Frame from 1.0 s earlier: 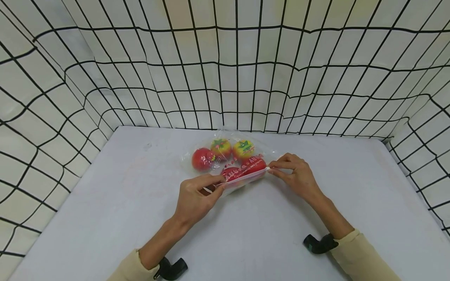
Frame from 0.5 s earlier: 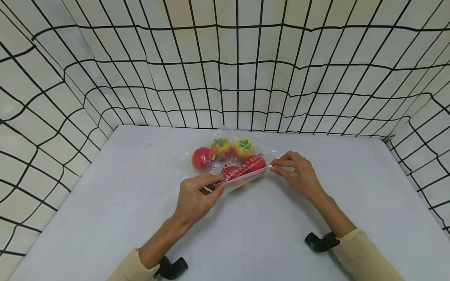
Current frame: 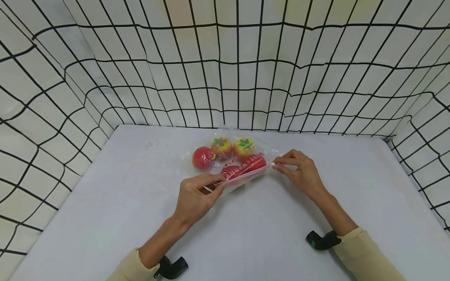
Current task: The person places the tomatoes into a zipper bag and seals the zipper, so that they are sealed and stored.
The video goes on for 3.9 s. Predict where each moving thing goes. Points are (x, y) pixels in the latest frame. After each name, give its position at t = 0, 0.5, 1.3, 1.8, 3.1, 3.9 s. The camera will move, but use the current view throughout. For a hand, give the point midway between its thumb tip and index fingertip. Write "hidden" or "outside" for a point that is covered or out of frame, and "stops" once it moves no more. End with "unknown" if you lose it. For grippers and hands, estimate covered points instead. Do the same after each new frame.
right hand: (265, 166) (267, 164) (270, 162) (272, 160) (277, 156) (281, 155)

